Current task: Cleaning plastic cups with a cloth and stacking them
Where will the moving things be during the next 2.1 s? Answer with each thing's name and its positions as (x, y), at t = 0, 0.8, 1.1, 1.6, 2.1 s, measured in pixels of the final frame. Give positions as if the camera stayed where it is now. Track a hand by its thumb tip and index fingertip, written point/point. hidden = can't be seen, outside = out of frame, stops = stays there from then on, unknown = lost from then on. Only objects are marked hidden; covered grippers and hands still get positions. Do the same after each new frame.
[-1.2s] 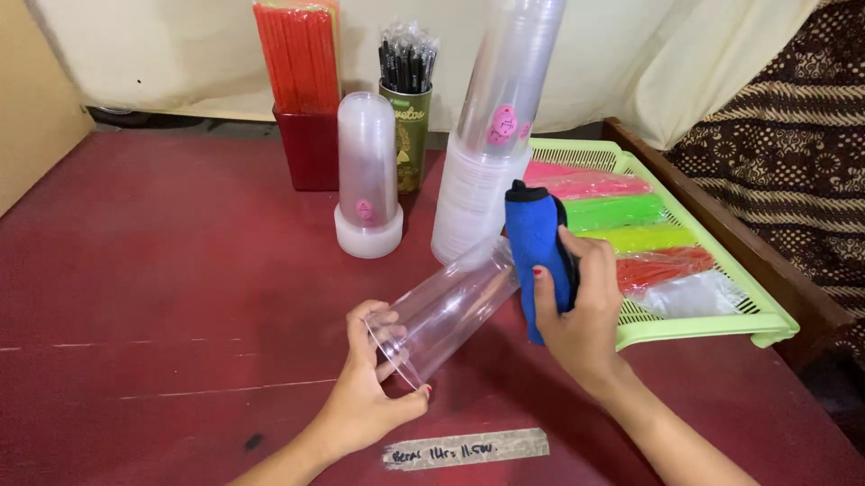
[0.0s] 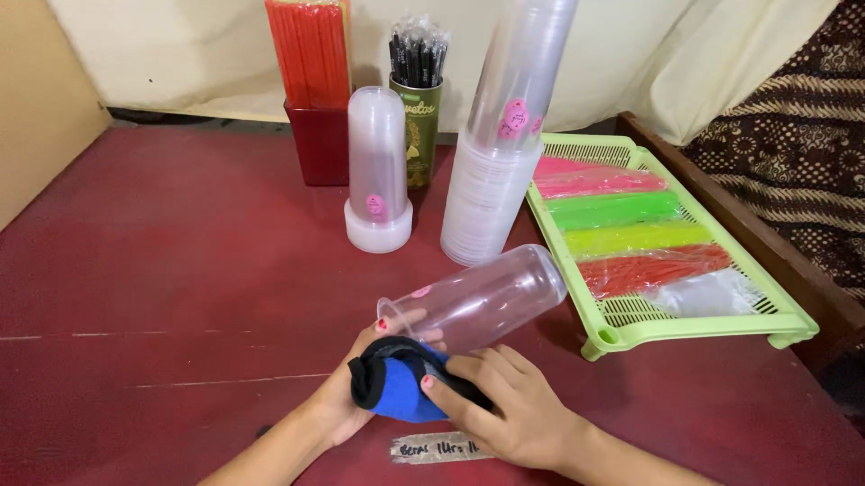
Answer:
clear plastic cup: (473, 302) (468, 295) (460, 294) (458, 311) (460, 310)
blue cloth with black edging: (406, 383) (451, 321) (440, 330) (508, 272) (499, 276)
left hand: (383, 318)/(427, 312) (440, 377)/(409, 309) (438, 383)/(398, 303) (446, 389)/(410, 304) (438, 385)/(411, 310)
right hand: (450, 400)/(430, 383) (473, 355)/(479, 313) (465, 362)/(465, 325) (521, 295)/(531, 252) (514, 297)/(520, 258)

